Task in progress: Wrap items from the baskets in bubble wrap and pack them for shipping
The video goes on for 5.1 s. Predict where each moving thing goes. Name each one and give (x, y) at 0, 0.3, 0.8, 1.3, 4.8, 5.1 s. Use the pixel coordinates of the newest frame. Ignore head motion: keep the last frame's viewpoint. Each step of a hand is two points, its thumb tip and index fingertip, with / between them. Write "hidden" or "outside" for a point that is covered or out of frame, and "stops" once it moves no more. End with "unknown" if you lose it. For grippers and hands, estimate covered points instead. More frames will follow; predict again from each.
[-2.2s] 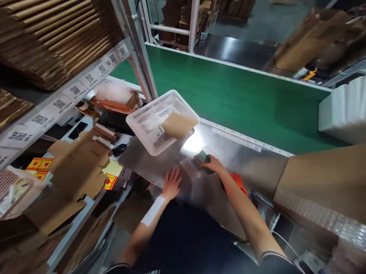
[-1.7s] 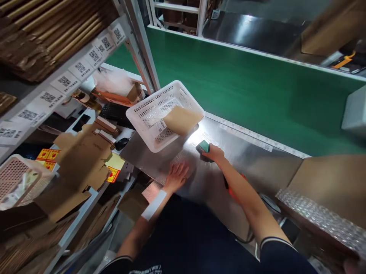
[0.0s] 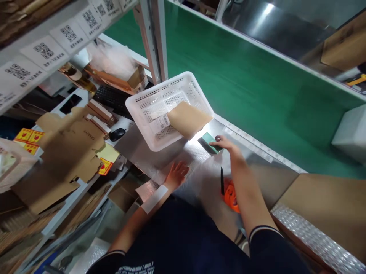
small green box: (209, 144) (207, 142) (203, 152) (202, 152) (192, 155) (212, 146)
clear bubble wrap sheet: (192, 164) (190, 161) (195, 160) (193, 161) (184, 163) (191, 160)
left hand: (184, 178)/(189, 169) (185, 176)/(188, 170) (199, 148)/(207, 145) (194, 154)/(200, 148) unknown
right hand: (210, 144)/(213, 141) (207, 146)/(211, 141) (202, 159)/(201, 150) (207, 148)/(204, 147) (194, 163)/(192, 156) (214, 153)/(212, 147)

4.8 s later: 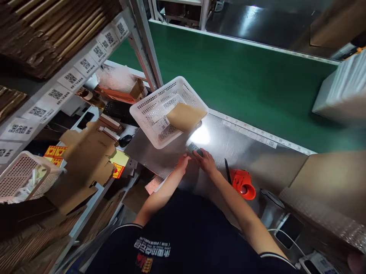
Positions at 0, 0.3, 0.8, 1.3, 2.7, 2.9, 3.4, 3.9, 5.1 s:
small green box: (195, 150) (213, 139) (205, 150) (201, 148) (191, 156) (202, 146) (206, 144) (211, 141) hidden
clear bubble wrap sheet: (189, 158) (194, 155) (187, 162) (185, 161) (183, 164) (193, 162) (200, 159) (199, 155) (205, 153)
right hand: (198, 157)/(196, 151) (216, 146)/(213, 140) (195, 168)/(194, 160) (203, 156)/(206, 147) (192, 163)/(194, 151) (203, 154)/(205, 145) unknown

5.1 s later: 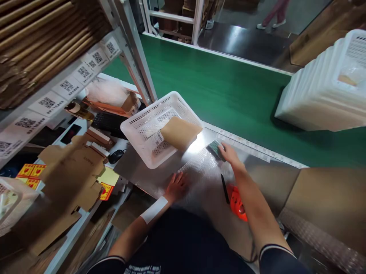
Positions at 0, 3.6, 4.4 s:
small green box: hidden (196, 196) (186, 216)
clear bubble wrap sheet: (200, 169) (196, 196) (186, 216)
orange tape dispenser: (238, 204) outside hidden
left hand: (186, 191)/(190, 182) (204, 193)/(204, 191) (193, 222)/(200, 208)

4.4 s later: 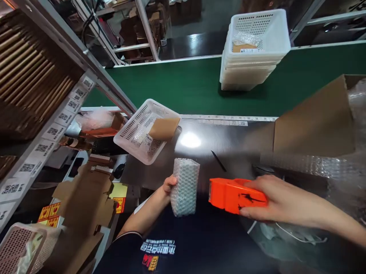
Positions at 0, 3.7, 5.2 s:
small green box: (185, 186) (208, 164) (208, 164)
clear bubble wrap sheet: (185, 186) (208, 164) (208, 164)
small brown cardboard box: (164, 129) (199, 176) (200, 184)
orange tape dispenser: hidden (249, 154) (240, 149)

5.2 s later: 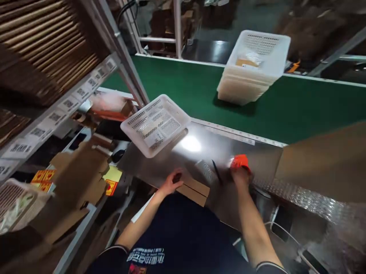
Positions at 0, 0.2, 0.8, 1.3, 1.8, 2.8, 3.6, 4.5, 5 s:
small brown cardboard box: (192, 189) (191, 189) (186, 185) (181, 183) (181, 184) (182, 183) (177, 181) (189, 181) (170, 187)
orange tape dispenser: (241, 165) (224, 164) (194, 194) (193, 191) (190, 191) (196, 192) (214, 198) (228, 179) (235, 170)
left hand: (184, 183)/(183, 172) (183, 182)/(182, 174) (179, 179)/(179, 184) (172, 176)/(172, 179) (174, 179)/(174, 183) (181, 196)/(185, 179) (177, 193)/(188, 183) (191, 191)/(197, 185) (163, 195)/(160, 174)
right hand: (231, 163)/(233, 167) (221, 170)/(219, 174) (197, 203)/(203, 204) (191, 197)/(197, 200) (190, 197)/(197, 201) (190, 196)/(196, 195) (212, 204)/(221, 208) unknown

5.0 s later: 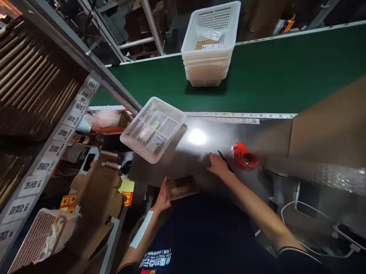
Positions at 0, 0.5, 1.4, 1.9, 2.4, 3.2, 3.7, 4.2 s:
small green box: (208, 161) (188, 183) (194, 180) (195, 181) (195, 185) hidden hidden hidden
clear bubble wrap sheet: (208, 161) (188, 183) (194, 180) (195, 181) (195, 185) hidden hidden hidden
small brown cardboard box: (182, 187) (192, 183) (195, 182) (195, 183) (195, 185) (197, 176) (188, 179) (188, 178)
orange tape dispenser: (245, 156) (245, 156) (245, 156) (245, 156) (245, 156) (214, 169) (193, 177) (196, 177)
left hand: (177, 196)/(169, 177) (188, 190)/(185, 172) (192, 182)/(188, 171) (188, 183)/(186, 168) (185, 191)/(185, 180) (188, 170)/(186, 174) (186, 164)/(187, 167) (186, 162)/(191, 168)
right hand: (209, 168)/(209, 155) (196, 191)/(182, 173) (200, 181)/(201, 171) (202, 180)/(200, 168) (207, 189)/(202, 181) unknown

